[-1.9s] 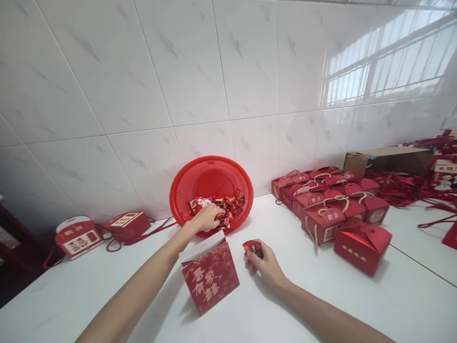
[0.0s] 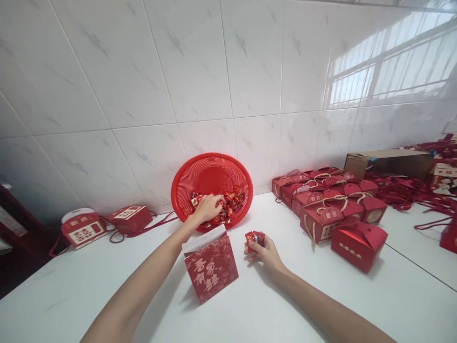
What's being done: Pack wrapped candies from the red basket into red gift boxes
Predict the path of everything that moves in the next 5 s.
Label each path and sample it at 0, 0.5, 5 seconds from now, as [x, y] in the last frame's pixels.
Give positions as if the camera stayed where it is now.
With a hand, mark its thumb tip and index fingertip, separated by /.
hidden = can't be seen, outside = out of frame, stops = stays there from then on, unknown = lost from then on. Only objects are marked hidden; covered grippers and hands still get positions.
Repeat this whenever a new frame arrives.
left hand: [219, 202]/[224, 200] [224, 212]/[229, 217] unknown

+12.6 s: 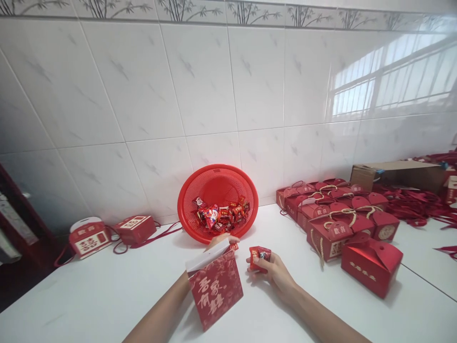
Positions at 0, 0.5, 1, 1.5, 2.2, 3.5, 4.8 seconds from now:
red gift box with gold characters: [215, 286] [215, 286] [215, 286] [215, 286] [215, 286] [215, 286] [235, 273]
bunch of red wrapped candies: [260, 257] [259, 255] [259, 254] [261, 254] [259, 255] [267, 236] [244, 224]
right hand: [252, 256]/[250, 252] [252, 255]/[251, 254] [252, 255]/[251, 253] [253, 253]/[251, 248] [253, 254]/[250, 250] [260, 235]/[257, 230] [236, 239]/[234, 223]

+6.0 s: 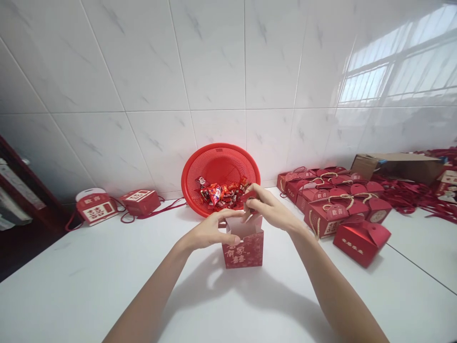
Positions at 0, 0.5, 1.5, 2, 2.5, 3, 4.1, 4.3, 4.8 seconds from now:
orange-red wrapped candy: hidden hidden hidden hidden [238, 178] [247, 189] [277, 176] [290, 176] [298, 173]
left hand: [240, 241]/[248, 213] [240, 240]/[249, 215] [226, 195]/[228, 191] [229, 188]/[233, 185] [239, 177]/[240, 167] [245, 192]/[241, 175] [235, 209]/[237, 213] [232, 215]/[237, 216] [221, 184]/[229, 184]
right hand: [247, 203]/[249, 201] [243, 212]/[239, 212] [274, 194]/[268, 189] [276, 194]/[269, 189] [271, 189]/[265, 184] [248, 191]/[249, 191] [281, 167]/[285, 173] [290, 163]/[293, 169] [298, 160]/[299, 167]

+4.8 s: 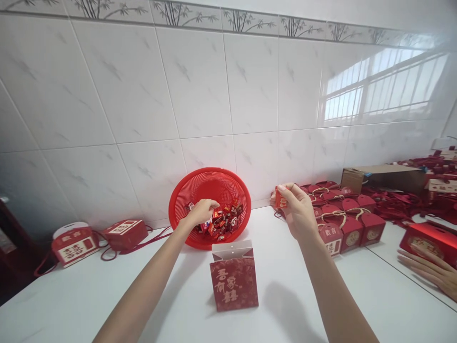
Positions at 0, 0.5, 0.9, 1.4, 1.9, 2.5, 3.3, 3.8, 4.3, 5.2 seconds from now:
orange-red wrapped candy: [281, 198] [283, 196] [270, 202] [261, 207] [271, 203] [260, 204] [269, 197] [272, 199] [255, 208] [236, 207]
dark red candy with white emblem: hidden hidden hidden hidden hidden [231, 204] [252, 198] [255, 199] [243, 220] hidden
left hand: [211, 210]/[220, 209] [219, 214]/[221, 212] [226, 205]/[227, 192] [209, 206]/[217, 200] [220, 214]/[228, 214] [229, 199]/[222, 202] [228, 202]/[230, 201] [226, 214]/[228, 215] [214, 209]/[214, 207] [214, 215]/[213, 210]
right hand: [278, 185]/[282, 191] [279, 183]/[283, 190] [265, 190]/[264, 197] [258, 194]/[255, 202] [266, 190]/[263, 196] [255, 198]/[254, 198] [257, 200]/[262, 194] [260, 200]/[264, 195] [246, 213]/[248, 207] [233, 204]/[233, 200]

